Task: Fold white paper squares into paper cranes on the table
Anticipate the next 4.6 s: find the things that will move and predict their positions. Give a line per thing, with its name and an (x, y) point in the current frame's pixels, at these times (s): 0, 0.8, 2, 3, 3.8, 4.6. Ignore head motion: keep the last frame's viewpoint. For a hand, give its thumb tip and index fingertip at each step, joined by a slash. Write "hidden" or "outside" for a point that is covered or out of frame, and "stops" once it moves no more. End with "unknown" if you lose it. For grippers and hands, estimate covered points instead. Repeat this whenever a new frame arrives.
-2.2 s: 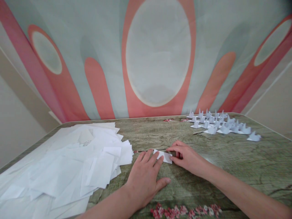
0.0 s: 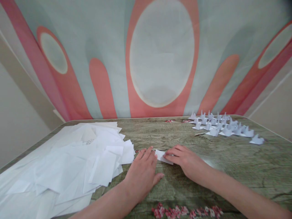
white paper square: (163, 157) (164, 157) (167, 157) (165, 165) (164, 166) (160, 165)
left hand: (163, 174)/(158, 157) (162, 173)/(157, 156) (156, 163)/(158, 153) (159, 164)/(163, 155) (158, 165)/(164, 151) (160, 163)/(164, 153)
right hand: (175, 161)/(164, 159) (175, 159)/(169, 162) (171, 164)/(172, 160) (168, 160)/(168, 164) (168, 163)/(165, 156) (163, 162)/(163, 156)

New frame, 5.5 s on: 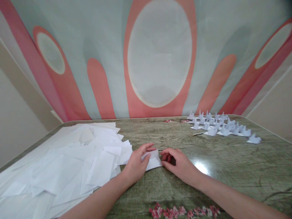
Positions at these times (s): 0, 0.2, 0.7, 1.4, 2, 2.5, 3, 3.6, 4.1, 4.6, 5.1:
white paper square: (152, 161) (152, 160) (151, 161) (157, 154) (158, 156) (160, 156) (161, 154) (161, 154) (162, 154) (162, 159) (161, 160)
left hand: (150, 155)/(154, 145) (149, 153)/(151, 143) (150, 151)/(149, 142) (144, 143)/(152, 144) (157, 155)/(157, 153) (155, 153)/(158, 152) (153, 153)/(148, 146) (157, 158)/(153, 150) (157, 160)/(159, 154) (153, 159)/(161, 156) (158, 160)/(164, 156)
right hand: (163, 163)/(162, 158) (162, 162)/(162, 157) (163, 165)/(159, 164) (168, 160)/(160, 153) (169, 158)/(167, 158) (169, 152)/(169, 157) (170, 151)/(169, 156) (169, 151)/(171, 153) (170, 152)/(169, 152) (170, 152)/(167, 152) (169, 158)/(164, 153)

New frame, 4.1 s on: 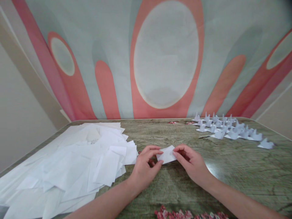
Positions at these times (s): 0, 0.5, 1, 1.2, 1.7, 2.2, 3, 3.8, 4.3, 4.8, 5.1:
white paper square: (167, 155) (168, 160) (167, 161) (168, 165) (166, 161) (167, 159) (168, 158) (169, 161) stops
left hand: (162, 161)/(164, 155) (159, 160)/(167, 157) (163, 162)/(169, 157) (165, 164)/(171, 157) (163, 165)/(167, 153) (162, 162)/(167, 156) (166, 165)/(169, 153) (168, 171)/(169, 159) (167, 170)/(169, 160) (169, 173)/(169, 159) (169, 175)/(168, 158)
right hand: (175, 153)/(175, 154) (175, 154)/(172, 154) (174, 159)/(169, 154) (175, 159)/(169, 155) (174, 163)/(170, 157) (173, 161)/(169, 155) (175, 156)/(170, 154) (174, 158)/(172, 158) (177, 158)/(175, 158) (176, 159)/(174, 158) (176, 161)/(174, 160)

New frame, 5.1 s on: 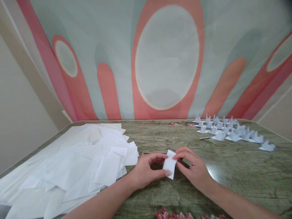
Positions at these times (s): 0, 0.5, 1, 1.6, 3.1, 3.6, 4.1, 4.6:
white paper square: (170, 164) (170, 165) (169, 164) (167, 166) (172, 170) (170, 168) stops
left hand: (170, 177)/(169, 159) (172, 183)/(172, 160) (168, 171)/(170, 160) (167, 170)/(168, 160) (168, 169)/(169, 170) (167, 165)/(166, 167) (166, 164)/(164, 164) (166, 165)/(166, 162)
right hand: (176, 162)/(174, 161) (176, 161)/(175, 161) (175, 162)/(172, 161) (175, 165)/(168, 162) (172, 166)/(171, 166) (174, 164)/(175, 168) (174, 162)/(173, 162) (173, 163)/(171, 166)

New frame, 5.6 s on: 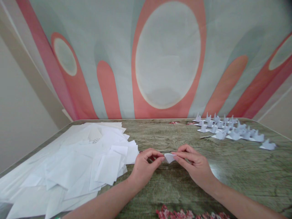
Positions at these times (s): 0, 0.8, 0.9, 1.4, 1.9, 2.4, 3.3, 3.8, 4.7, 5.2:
white paper square: (170, 157) (168, 155) (167, 155) (168, 157) (167, 159) (167, 159) (167, 159) (168, 164) (170, 167) (172, 168)
left hand: (163, 158)/(163, 158) (163, 158)/(162, 156) (163, 158)/(162, 155) (163, 157)/(163, 156) (164, 159)/(164, 159) (164, 161)/(165, 161) (167, 163)/(168, 163) (166, 163)/(167, 165) (167, 164)/(168, 164) (170, 167)/(172, 172)
right hand: (176, 158)/(171, 153) (176, 161)/(169, 156) (176, 161)/(169, 156) (176, 160)/(169, 155) (173, 161)/(167, 158) (173, 163)/(166, 159) (172, 163)/(165, 161) (172, 165)/(166, 166) (172, 164)/(168, 165) (172, 162)/(172, 168)

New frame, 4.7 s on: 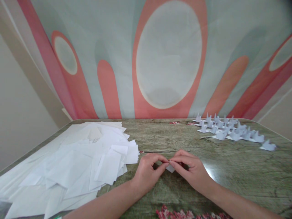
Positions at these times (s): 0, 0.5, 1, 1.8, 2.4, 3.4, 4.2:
white paper square: (171, 167) (172, 168) (172, 169) (173, 169) (174, 161) (172, 163) (172, 164)
left hand: (167, 164)/(168, 164) (171, 167)/(173, 172) (172, 168)/(169, 178) (169, 164)/(168, 178) (169, 161)/(171, 169) (173, 166)/(171, 172) (173, 166)/(173, 174)
right hand: (173, 164)/(168, 165) (173, 162)/(173, 168) (172, 162)/(171, 167) (171, 160)/(172, 167) (174, 153)/(174, 161) (172, 157)/(172, 164) (171, 158)/(172, 166)

